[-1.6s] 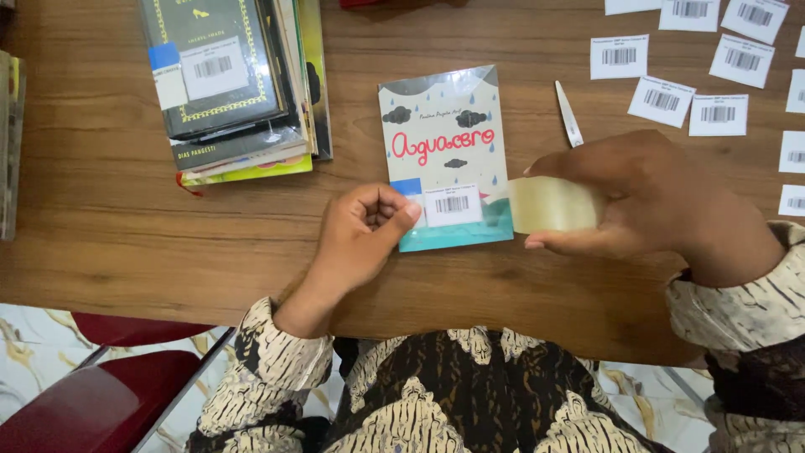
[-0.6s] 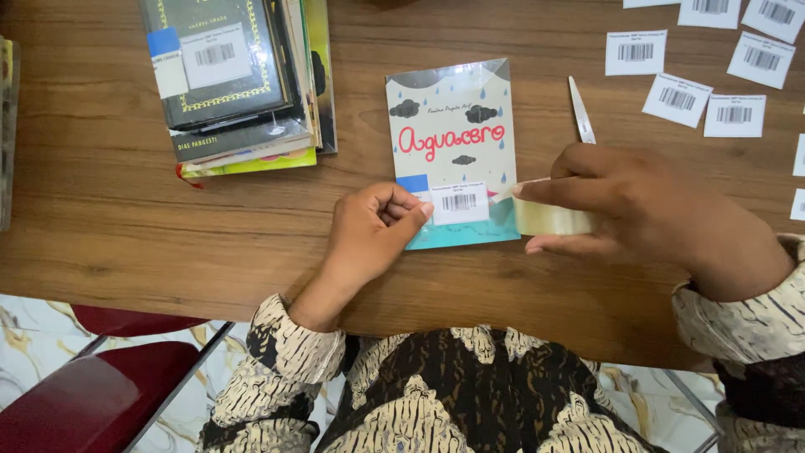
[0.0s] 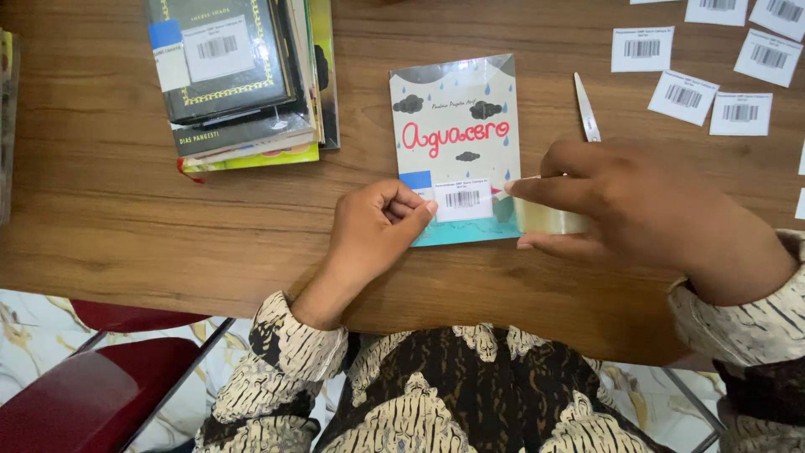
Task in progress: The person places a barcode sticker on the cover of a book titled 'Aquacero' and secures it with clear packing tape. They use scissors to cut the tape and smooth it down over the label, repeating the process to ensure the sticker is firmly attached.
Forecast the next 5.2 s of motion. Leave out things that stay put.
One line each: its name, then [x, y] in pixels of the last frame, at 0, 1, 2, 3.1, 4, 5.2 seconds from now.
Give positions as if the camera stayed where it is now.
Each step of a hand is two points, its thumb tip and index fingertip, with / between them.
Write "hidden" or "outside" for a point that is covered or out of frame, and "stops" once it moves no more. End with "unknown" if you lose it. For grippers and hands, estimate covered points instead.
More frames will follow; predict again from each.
roll of clear packing tape: [553, 208] [558, 208] [563, 214] [539, 213] stops
left hand: [430, 206]/[424, 215] [428, 206]/[420, 215] [430, 208]/[424, 216] [429, 207]/[420, 214] [431, 208]/[423, 213] [491, 278]/[457, 191]
right hand: [531, 246]/[515, 189] [541, 245]/[523, 191] [538, 259]/[531, 200] [515, 244]/[513, 186] [508, 242]/[507, 183] [511, 233]/[530, 194]

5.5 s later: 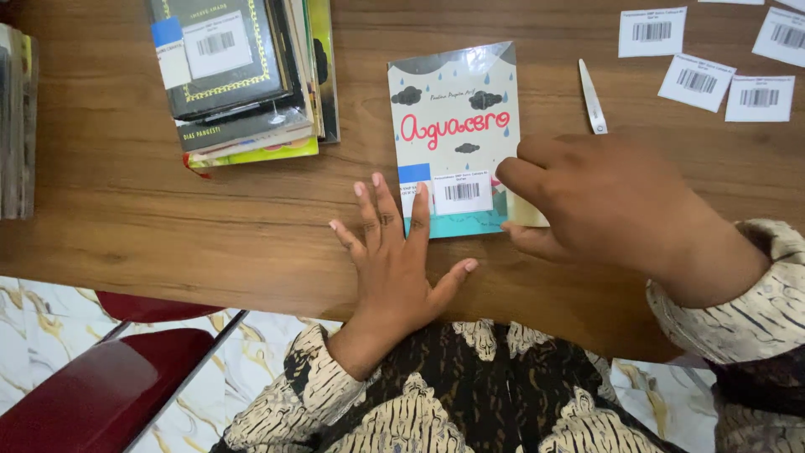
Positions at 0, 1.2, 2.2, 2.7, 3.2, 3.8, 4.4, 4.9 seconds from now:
Aguacero paperback book: [455, 141] [428, 149] [438, 147] [434, 146] [436, 145] [439, 145] [435, 147] [443, 155]
roll of clear packing tape: [535, 209] [527, 179] [559, 95] [559, 95] [559, 95] [559, 95] [561, 93] [570, 91]
black-handled scissors: [596, 116] [596, 116] [617, 195] [612, 241] [590, 216] [556, 185] [561, 189] [567, 200]
left hand: [474, 261]/[419, 184] [492, 216]/[491, 179] [494, 216]/[500, 164] [497, 192]/[495, 132] [494, 191]/[496, 134] [497, 191]/[493, 132] [497, 206]/[544, 114] [521, 148]/[555, 112]
right hand: [514, 232]/[530, 188] [550, 202]/[546, 152] [610, 224]/[631, 196] [612, 290]/[612, 239] [586, 264]/[590, 212] [547, 229]/[558, 182] [545, 229]/[557, 189] [545, 243]/[551, 193]

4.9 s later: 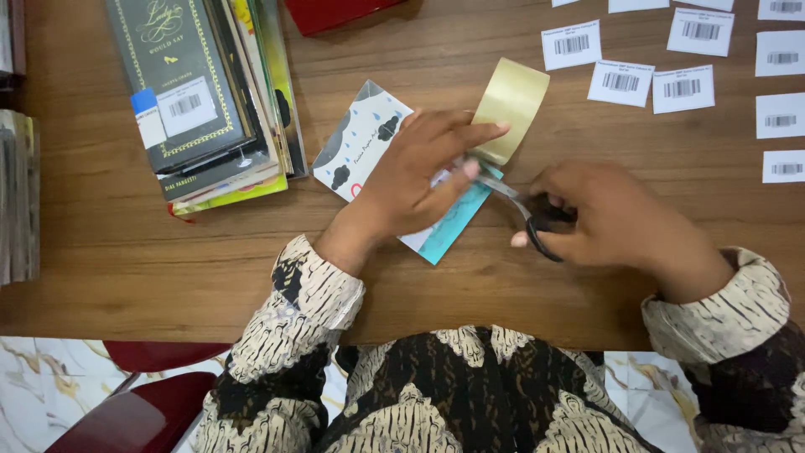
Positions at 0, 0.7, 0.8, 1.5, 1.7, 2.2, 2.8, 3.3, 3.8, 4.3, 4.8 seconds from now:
Aguacero paperback book: [406, 171] [406, 171] [406, 171] [406, 171] [406, 171] [403, 190] [410, 186] stops
roll of clear packing tape: [508, 109] [500, 50] [491, 33] [480, 27] [473, 49] stops
black-handled scissors: [523, 205] [590, 207] [589, 180] [502, 70] [481, 81] stops
left hand: [476, 164]/[501, 129] [466, 80]/[493, 56] [460, 61]/[477, 26] [443, 56]/[447, 8] [432, 120]/[412, 66] [396, 240]/[386, 190] [420, 265]/[343, 166] [415, 266]/[349, 167] [451, 266]/[411, 174] [451, 267]/[414, 170] [424, 268]/[402, 171]
right hand: [520, 248]/[522, 201] [577, 251]/[573, 182] [570, 222]/[573, 178] [505, 99]/[515, 87] [529, 113]/[534, 102] [505, 235]/[503, 197] [402, 207]/[365, 125] [500, 210]/[492, 151] [459, 231]/[470, 196] [460, 212]/[466, 193] [474, 199]/[472, 178]

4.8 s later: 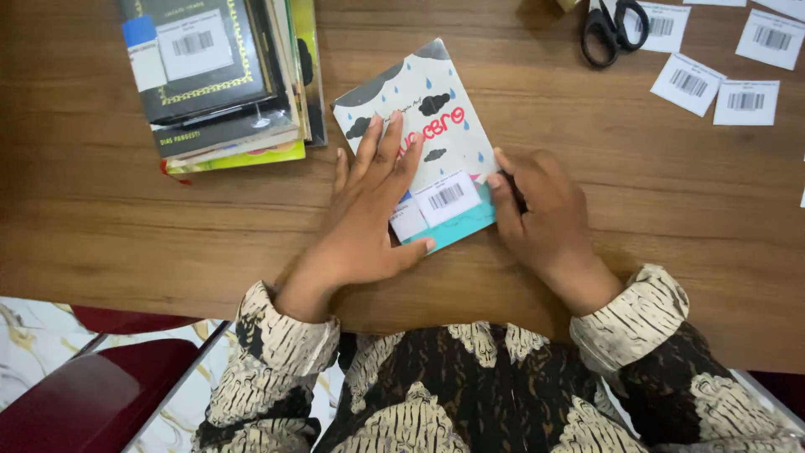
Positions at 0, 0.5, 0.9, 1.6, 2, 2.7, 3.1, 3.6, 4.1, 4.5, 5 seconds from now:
Aguacero paperback book: [423, 148] [427, 146] [430, 144] [431, 150] [433, 153] [429, 157] [419, 166] stops
left hand: [429, 247]/[421, 135] [446, 259]/[410, 133] [423, 210]/[379, 125] [388, 164]/[378, 129] [408, 222]/[381, 135] [407, 217]/[380, 142] [439, 249]/[364, 129] [438, 259]/[371, 128] [405, 174]/[374, 115] [401, 197]/[387, 125] [426, 228]/[396, 125]
right hand: [498, 178]/[497, 154] [485, 183]/[499, 153] [493, 178]/[507, 156] [477, 167]/[501, 159] [479, 169]/[502, 163] [487, 155]/[502, 163] [416, 185]/[469, 129] [469, 141]/[462, 135] [431, 165]/[474, 129] [463, 166]/[472, 119] [474, 218]/[474, 123]

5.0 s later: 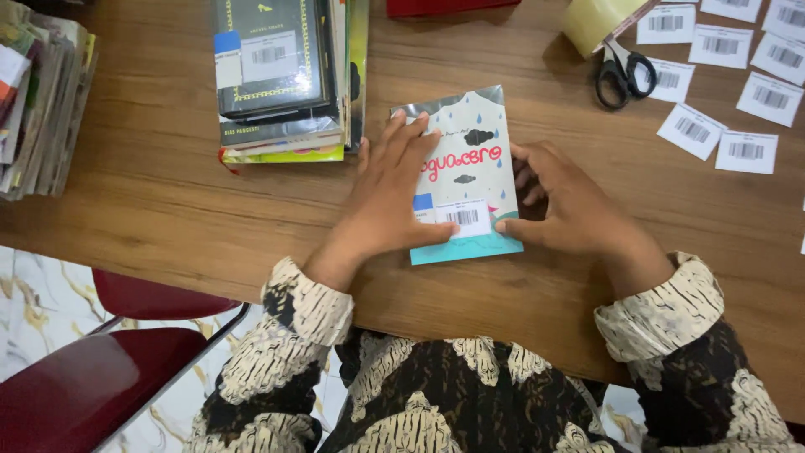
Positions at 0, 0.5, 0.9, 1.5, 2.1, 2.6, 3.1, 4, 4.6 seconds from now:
Aguacero paperback book: [457, 175] [455, 172] [449, 175] [453, 173] [452, 171] [456, 127] [471, 108] [358, 24] [350, 80]
dark green book with gold lettering: [268, 53] [268, 53] [268, 53] [268, 53] [268, 53] [268, 53] [268, 53] [244, 8] [187, 55]
left hand: [455, 234]/[437, 140] [490, 180]/[437, 134] [469, 226]/[434, 138] [428, 184]/[432, 141] [419, 197]/[359, 152] [458, 168]/[391, 117] [430, 139]/[418, 100] [222, 62]/[201, 50] [132, 111]/[152, 101]
right hand: [500, 229]/[506, 144] [500, 228]/[509, 145] [502, 193]/[502, 150] [497, 197]/[509, 154] [491, 199]/[516, 149] [495, 168]/[548, 111] [511, 128]/[537, 81] [420, 33]/outside [390, 78]/[399, 32]

